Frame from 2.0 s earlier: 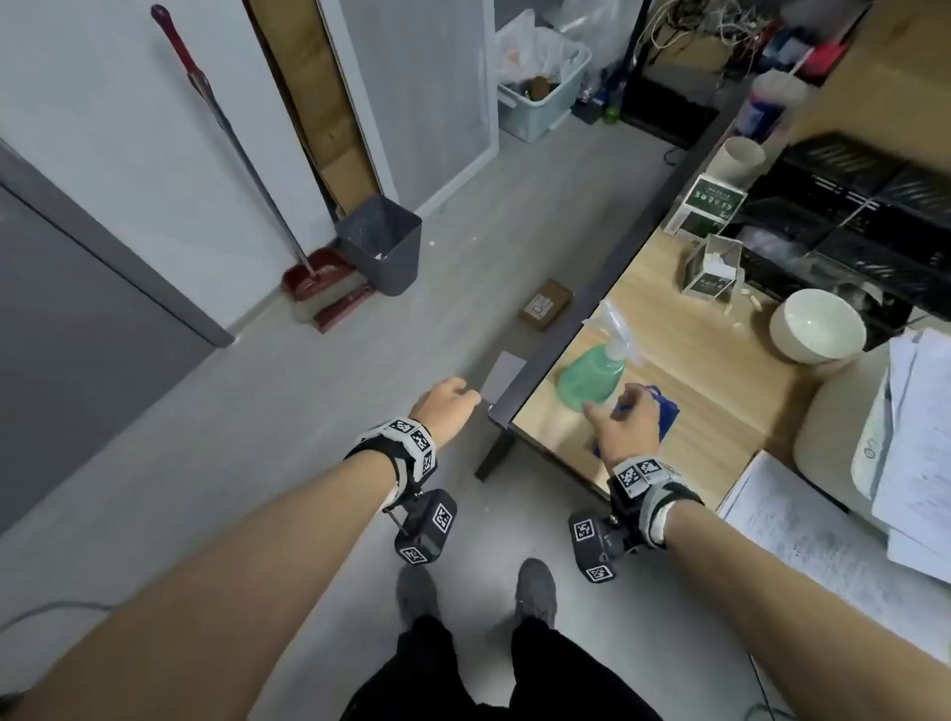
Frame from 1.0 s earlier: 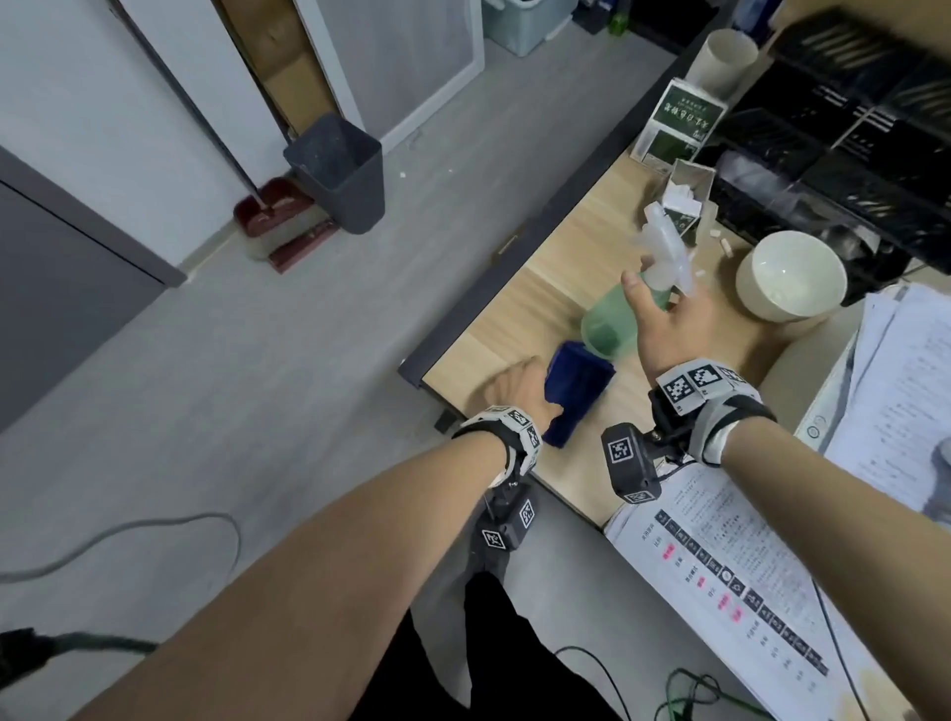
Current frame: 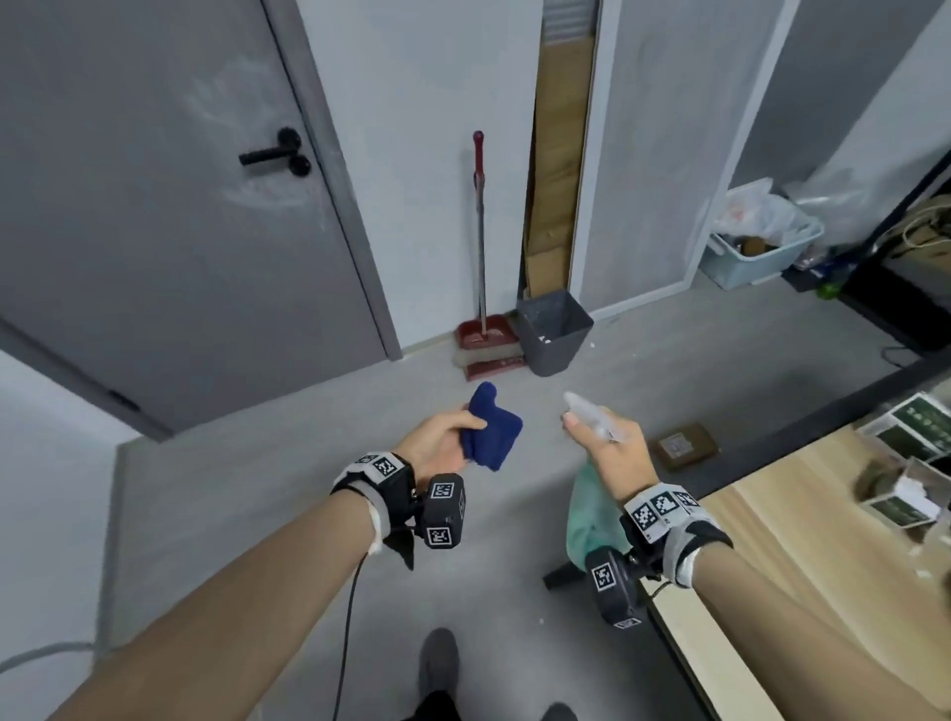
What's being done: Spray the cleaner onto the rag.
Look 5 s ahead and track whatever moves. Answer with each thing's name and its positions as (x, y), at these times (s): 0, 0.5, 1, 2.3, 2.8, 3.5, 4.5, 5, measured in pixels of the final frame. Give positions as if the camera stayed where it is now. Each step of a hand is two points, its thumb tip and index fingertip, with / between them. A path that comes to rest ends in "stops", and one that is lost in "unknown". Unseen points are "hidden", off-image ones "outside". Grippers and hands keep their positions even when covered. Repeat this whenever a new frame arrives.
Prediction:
green spray bottle: (594, 488) (424, 413) (363, 389) (387, 371) (417, 366) (435, 375) (762, 530) (769, 507)
blue rag: (492, 428) (279, 358) (226, 329) (261, 285) (298, 276) (323, 290) (680, 437) (506, 359)
left hand: (483, 427)/(499, 411) (345, 355)/(354, 351) (284, 332)/(296, 322) (293, 281)/(317, 290) (316, 265)/(340, 277) (342, 283)/(362, 288) (648, 437)/(653, 424) (516, 363)/(523, 349)
right hand: (564, 424)/(564, 400) (380, 357)/(381, 345) (313, 340)/(320, 357) (346, 329)/(366, 354) (384, 319)/(406, 345) (408, 314)/(419, 334) (788, 512)/(803, 504) (589, 364)/(573, 393)

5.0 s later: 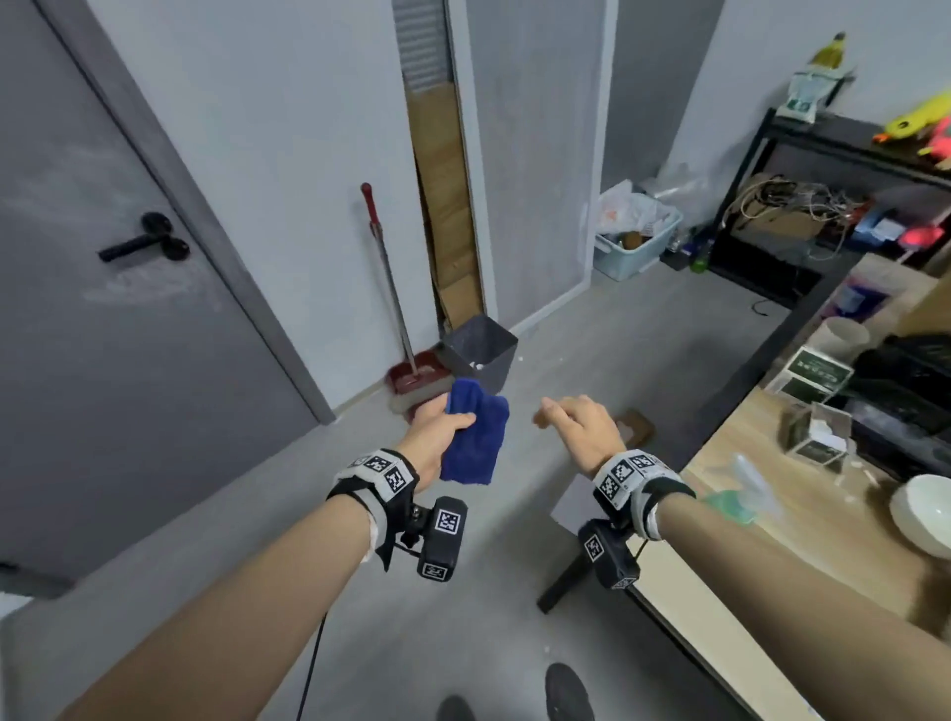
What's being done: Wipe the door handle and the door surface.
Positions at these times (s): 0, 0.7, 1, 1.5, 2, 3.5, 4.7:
blue rag: (475, 433) (192, 409) (151, 346) (164, 223) (160, 218) (151, 204) (128, 172)
left hand: (472, 416)/(475, 399) (178, 407)/(177, 389) (142, 334)/(137, 322) (75, 261)/(79, 258) (101, 249)/(103, 247) (108, 250)/(109, 249) outside/(1, 152)
right hand: (544, 401)/(534, 430) (226, 362)/(226, 377) (164, 315)/(192, 350) (172, 202)/(177, 213) (160, 212)/(161, 212) (144, 222)/(151, 209) (132, 199)/(135, 178)

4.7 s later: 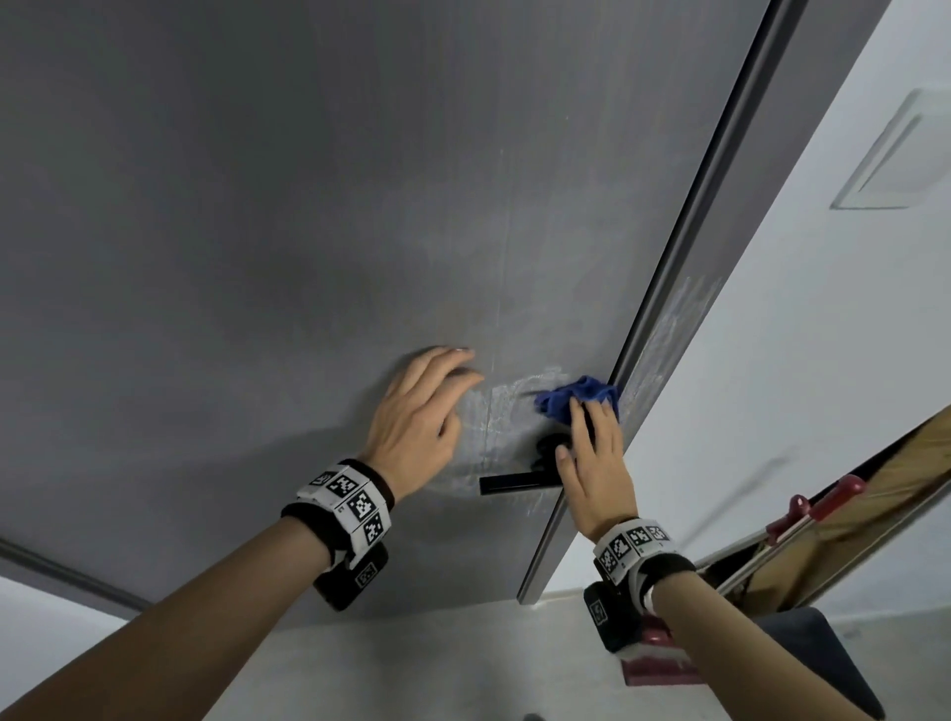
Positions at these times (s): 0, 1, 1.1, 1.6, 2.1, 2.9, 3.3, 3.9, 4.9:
blue rag: (576, 398) (543, 411) (546, 368) (520, 447) (523, 406) (478, 453) (442, 446) (500, 399) (549, 477)
left hand: (442, 406)/(473, 374) (433, 418)/(462, 353) (434, 418)/(461, 354) (421, 419)/(455, 352) (421, 422)/(455, 353) (384, 423)/(409, 352) (377, 425)/(401, 355) (393, 435)/(411, 365) (491, 488)/(489, 482)
right hand: (566, 445)/(577, 404) (536, 458)/(543, 413) (535, 418)/(545, 367) (521, 494)/(515, 455) (509, 457)/(517, 411) (490, 490)/(482, 451) (450, 489)/(445, 448) (501, 442)/(507, 399) (554, 489)/(552, 471)

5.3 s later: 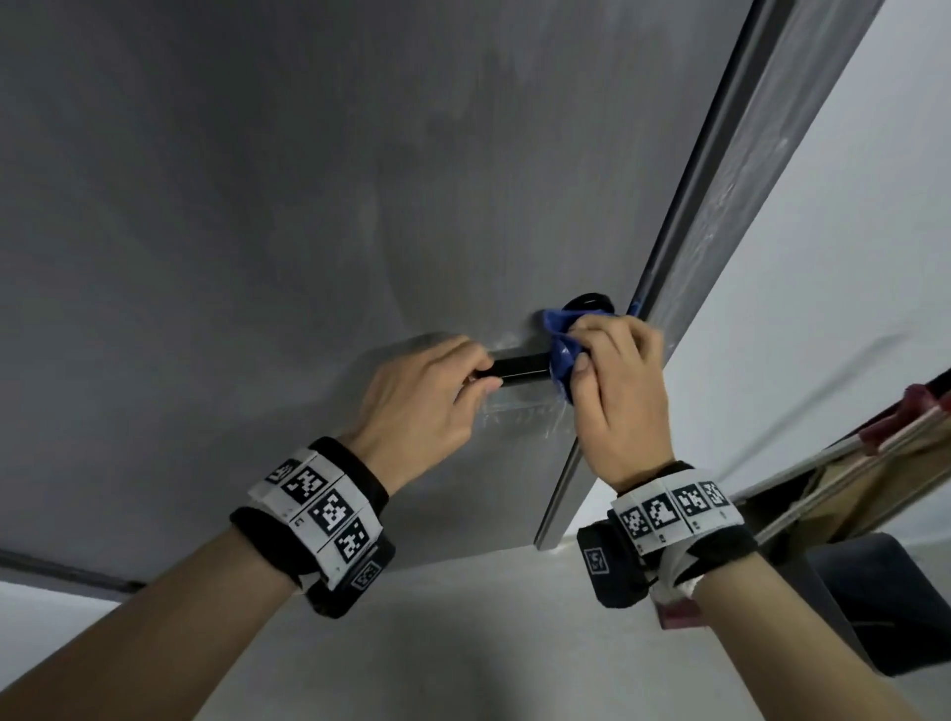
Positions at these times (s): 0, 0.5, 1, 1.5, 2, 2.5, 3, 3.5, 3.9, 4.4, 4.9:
blue rag: (566, 345) (571, 354) (568, 356) (690, 369) (596, 368) (566, 398) (554, 369) (609, 402) (574, 385) (533, 379) (577, 406)
left hand: (493, 381)/(482, 377) (489, 368)/(482, 375) (494, 377)/(475, 390) (462, 381)/(470, 363) (425, 356)/(422, 296) (417, 360)/(424, 302) (420, 362)/(425, 303) (426, 363)/(426, 304) (428, 362)/(426, 302) (427, 367)/(424, 305) (419, 386)/(383, 341)
right hand: (589, 354)/(567, 340) (585, 369)/(573, 339) (585, 368)/(569, 341) (706, 377)/(694, 349) (588, 392)/(601, 359) (560, 425)/(574, 389) (571, 385)/(552, 363) (631, 420)/(618, 394) (541, 414)/(546, 379) (538, 417)/(531, 376) (543, 431)/(563, 389)

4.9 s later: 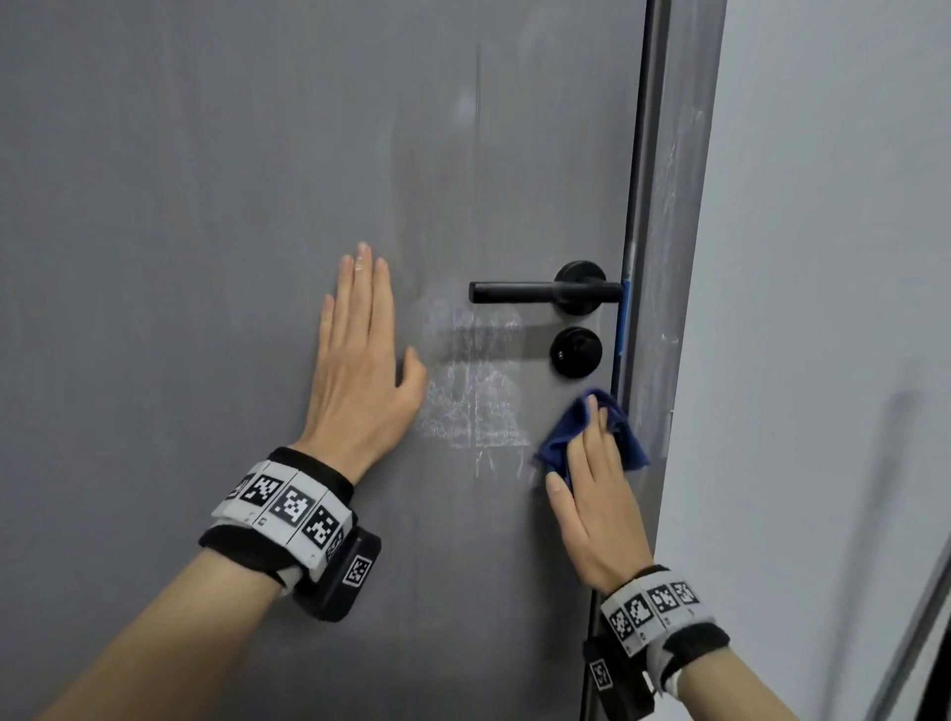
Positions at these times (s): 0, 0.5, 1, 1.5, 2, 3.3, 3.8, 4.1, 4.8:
blue rag: (590, 433) (568, 436) (555, 445) (430, 427) (485, 398) (412, 331) (477, 275) (523, 373) (621, 327)
left hand: (403, 354)/(374, 260) (418, 409)/(381, 324) (367, 406)/(355, 318) (320, 418)/(320, 333) (308, 413)/(287, 322) (274, 366)/(286, 270) (274, 378)/(294, 289) (415, 330)/(425, 248) (552, 283)/(563, 282)
right hand: (552, 474)/(569, 416) (532, 472)/(556, 410) (522, 482)/(549, 424) (406, 484)/(412, 414) (437, 439)/(460, 384) (376, 393)/(383, 322) (450, 329)/(467, 262) (503, 425)/(509, 361) (598, 381)/(597, 305)

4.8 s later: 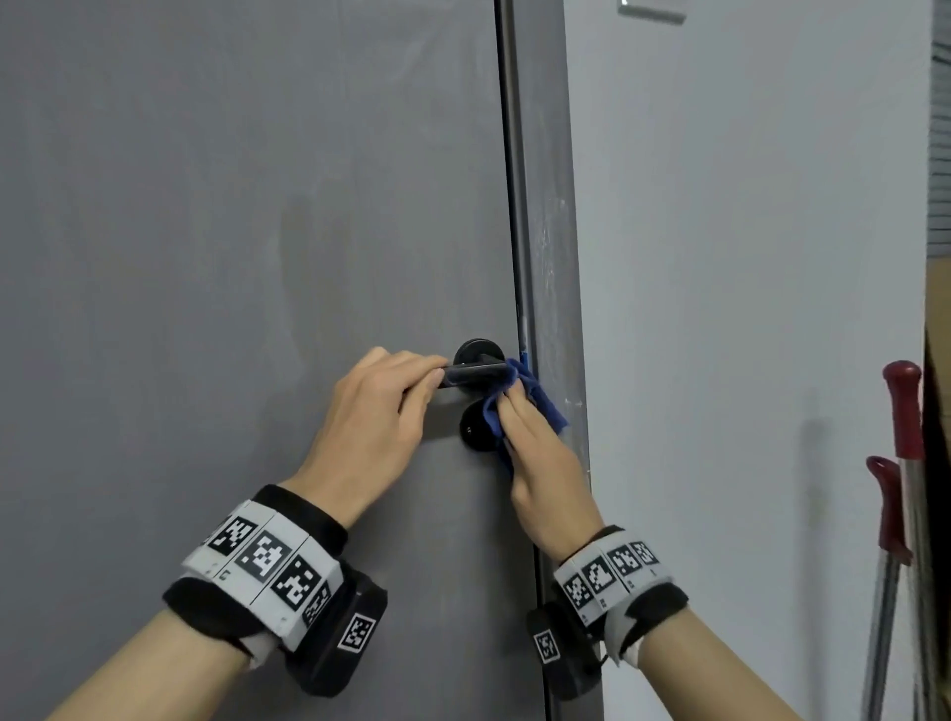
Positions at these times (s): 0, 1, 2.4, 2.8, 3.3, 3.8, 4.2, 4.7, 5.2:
blue rag: (523, 398) (522, 369) (476, 381) (533, 386) (540, 263) (573, 448) (555, 319) (569, 586) (560, 425)
left hand: (435, 372)/(450, 368) (430, 386)/(451, 370) (420, 412)/(431, 390) (465, 395)/(441, 393) (473, 293)/(460, 257) (475, 325)/(459, 267) (468, 326)/(468, 274) (436, 446)/(450, 372) (409, 520)/(414, 444)
right hand: (510, 452)/(496, 381) (508, 413)/(502, 332) (525, 431)/(481, 342) (524, 398)/(509, 353) (537, 320)/(520, 262) (548, 494)/(550, 430) (531, 358)/(541, 299) (546, 630)/(547, 563) (539, 458)/(544, 404)

